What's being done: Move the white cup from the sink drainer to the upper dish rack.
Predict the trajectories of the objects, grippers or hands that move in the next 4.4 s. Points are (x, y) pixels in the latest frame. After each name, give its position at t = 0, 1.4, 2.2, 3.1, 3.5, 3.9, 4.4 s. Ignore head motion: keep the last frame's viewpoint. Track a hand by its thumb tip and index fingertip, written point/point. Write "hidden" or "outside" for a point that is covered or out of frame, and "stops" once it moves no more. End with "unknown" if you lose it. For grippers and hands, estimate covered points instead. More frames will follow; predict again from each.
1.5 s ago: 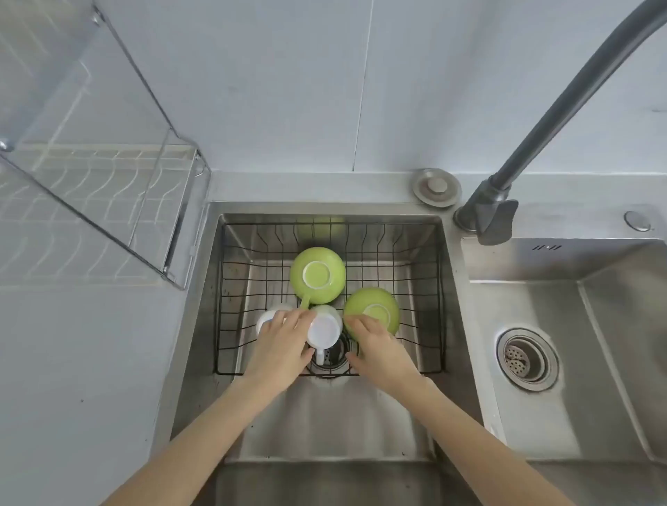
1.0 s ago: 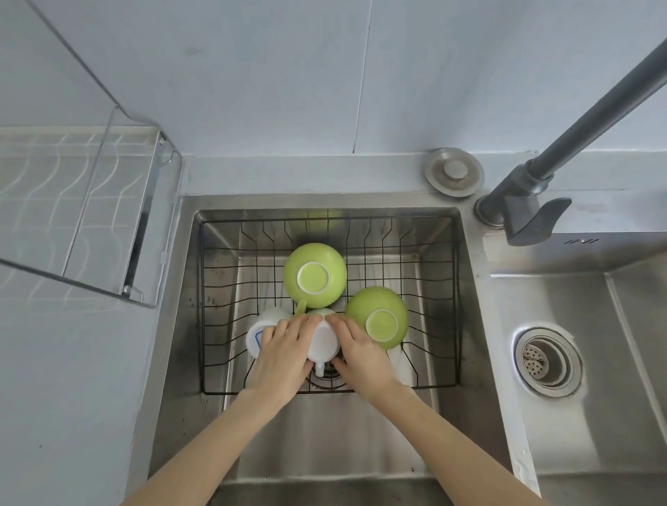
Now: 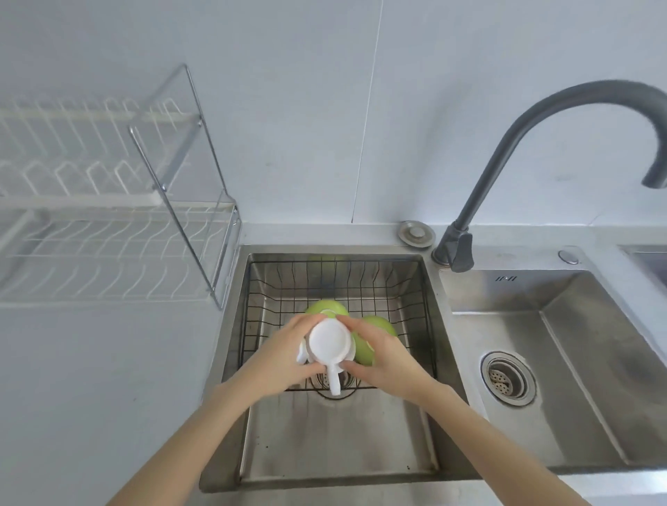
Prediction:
plain white mug: (330, 344) outside (115, 148) (124, 160) stops
left hand: (329, 362)/(328, 310) outside (88, 147)/(95, 110) (51, 107)/(56, 62) (26, 61)/outside (177, 121)/(166, 42) (272, 235)/(262, 180)
right hand: (338, 361)/(335, 314) outside (98, 140)/(119, 115) (87, 116)/(99, 82) (122, 98)/(129, 24) (248, 148)/(250, 65) (316, 254)/(320, 199)

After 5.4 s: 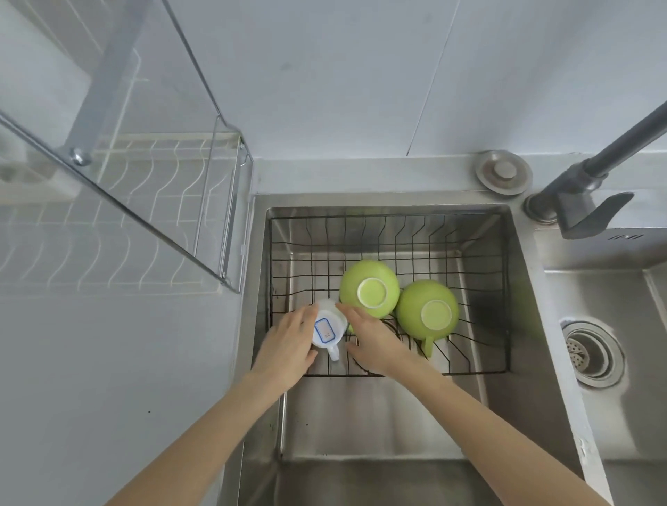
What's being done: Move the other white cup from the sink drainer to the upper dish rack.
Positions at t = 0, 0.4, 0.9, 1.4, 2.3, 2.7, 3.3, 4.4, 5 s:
white mug with blue sticker: (326, 324) (327, 325) (332, 327) (344, 329) hidden hidden outside outside outside
left hand: (318, 341)/(317, 298) (325, 335)/(319, 298) (329, 337)/(326, 294) (336, 345)/(333, 293) unknown
right hand: (348, 340)/(337, 301) (343, 334)/(333, 302) (340, 343)/(339, 303) (351, 353)/(351, 299) unknown

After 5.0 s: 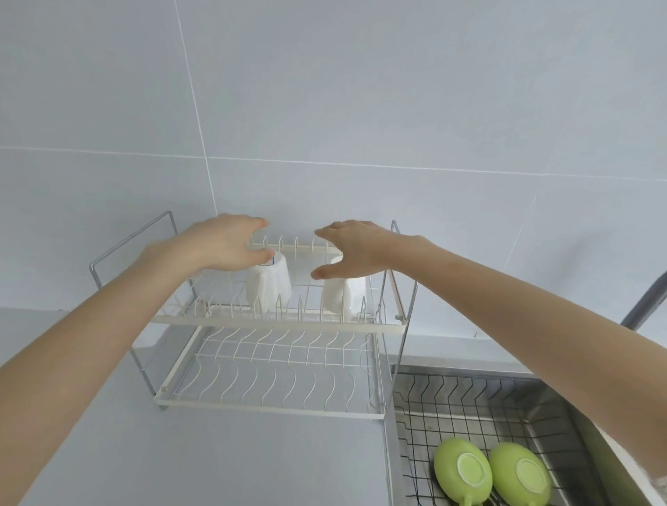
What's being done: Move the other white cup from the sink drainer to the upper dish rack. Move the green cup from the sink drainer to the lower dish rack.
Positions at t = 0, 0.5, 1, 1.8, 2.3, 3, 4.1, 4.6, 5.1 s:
round green cup: (463, 471) (463, 471) (463, 471) (463, 471) (464, 468) (457, 472) (504, 441) (497, 460) (423, 463)
left hand: (278, 250)/(272, 216) (435, 291)/(424, 237) (536, 350)/(514, 297) (497, 425)/(473, 396) (475, 454)/(452, 437) (467, 467)/(441, 446) (505, 433)/(494, 418) (505, 458)/(471, 433) (434, 502)/(407, 433)
right hand: (315, 271)/(320, 231) (460, 311)/(457, 256) (565, 375)/(544, 319) (519, 432)/(505, 401) (483, 454)/(478, 434) (470, 458)/(464, 436) (540, 488)/(518, 392) outside/(499, 412) outside/(426, 411)

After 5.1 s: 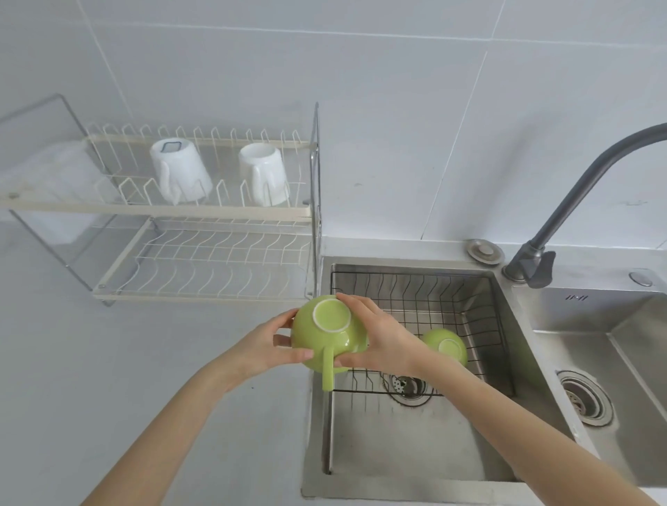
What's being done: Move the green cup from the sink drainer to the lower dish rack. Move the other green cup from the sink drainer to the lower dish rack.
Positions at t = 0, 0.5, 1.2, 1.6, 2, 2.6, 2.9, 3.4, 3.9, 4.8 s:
round green cup: (327, 333) (255, 303) (261, 264) (268, 261) (269, 260) (274, 256) stops
left hand: (315, 355)/(313, 308) (245, 323)/(244, 281) (251, 277)/(250, 249) (256, 269)/(256, 247) (257, 267)/(256, 245) (239, 280)/(240, 254) (268, 314)/(269, 285) (350, 348)/(347, 317) (419, 357)/(408, 328) (437, 348)/(423, 344)
right hand: (331, 362)/(333, 290) (253, 325)/(260, 260) (262, 279)/(271, 234) (265, 273)/(276, 242) (275, 271)/(277, 232) (272, 288)/(269, 248) (303, 316)/(302, 280) (388, 354)/(391, 316) (456, 369)/(457, 335) (453, 348)/(458, 339)

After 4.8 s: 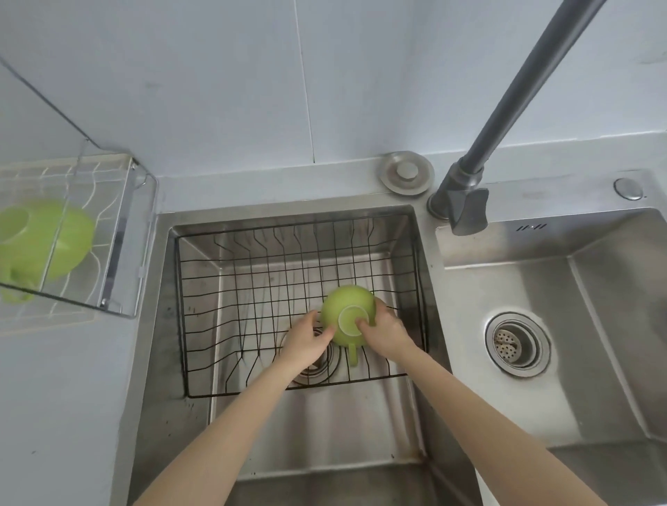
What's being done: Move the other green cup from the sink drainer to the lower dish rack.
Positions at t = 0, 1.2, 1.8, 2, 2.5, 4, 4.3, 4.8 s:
round green cup: (349, 315) (318, 340) (142, 420) (59, 440) outside outside outside outside
left hand: (334, 324)/(324, 314) (305, 357)/(293, 323) (120, 470)/(112, 383) (38, 496)/(31, 400) outside outside outside outside
right hand: (359, 318)/(372, 298) (321, 330)/(348, 304) (127, 469)/(187, 360) outside/(99, 383) outside outside outside outside/(8, 205)

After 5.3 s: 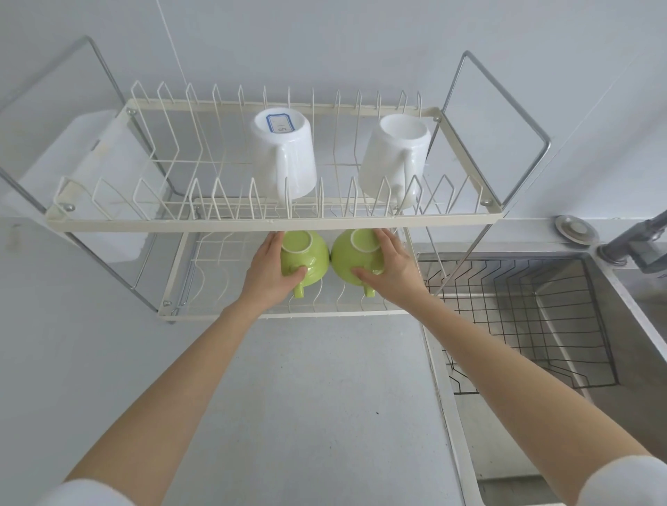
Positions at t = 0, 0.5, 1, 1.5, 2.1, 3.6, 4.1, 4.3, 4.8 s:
white mug with blue sticker: (283, 153) (283, 153) (283, 153) (283, 153) (283, 153) (286, 158) (312, 161) (333, 161) (332, 162)
left hand: (305, 268)/(283, 229) (304, 269)/(284, 229) (303, 270)/(284, 228) (304, 270)/(279, 226) (313, 311)/(288, 254) (302, 147)/(277, 86) (324, 148)/(308, 101) (346, 151)/(331, 102) (345, 150)/(330, 101)
right hand: (354, 269)/(375, 226) (354, 269)/(377, 225) (354, 270)/(376, 227) (354, 270)/(377, 222) (377, 323)/(385, 256) (390, 147)/(394, 104) stops

